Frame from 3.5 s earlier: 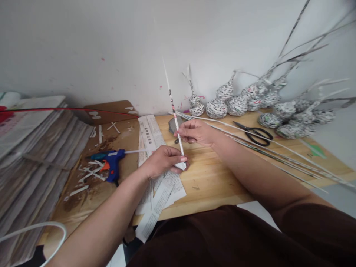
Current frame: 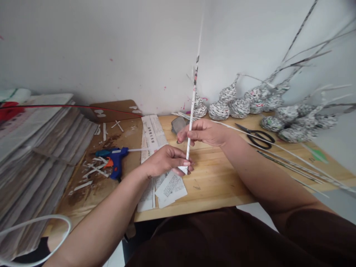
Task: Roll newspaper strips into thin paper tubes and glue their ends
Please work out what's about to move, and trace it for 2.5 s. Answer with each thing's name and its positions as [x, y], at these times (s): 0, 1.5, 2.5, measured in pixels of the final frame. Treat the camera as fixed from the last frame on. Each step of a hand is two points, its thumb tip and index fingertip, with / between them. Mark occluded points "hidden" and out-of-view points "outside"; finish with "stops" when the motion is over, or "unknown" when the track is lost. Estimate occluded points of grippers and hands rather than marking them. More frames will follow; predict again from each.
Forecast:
rolled newspaper tube with loose tail: [194, 93] [242, 69] [269, 93]
left hand: [191, 165]/[193, 165] [196, 194]/[197, 186] [188, 196]/[194, 189]
right hand: [185, 136]/[181, 139] [200, 167]/[193, 162] [203, 174]/[201, 169]

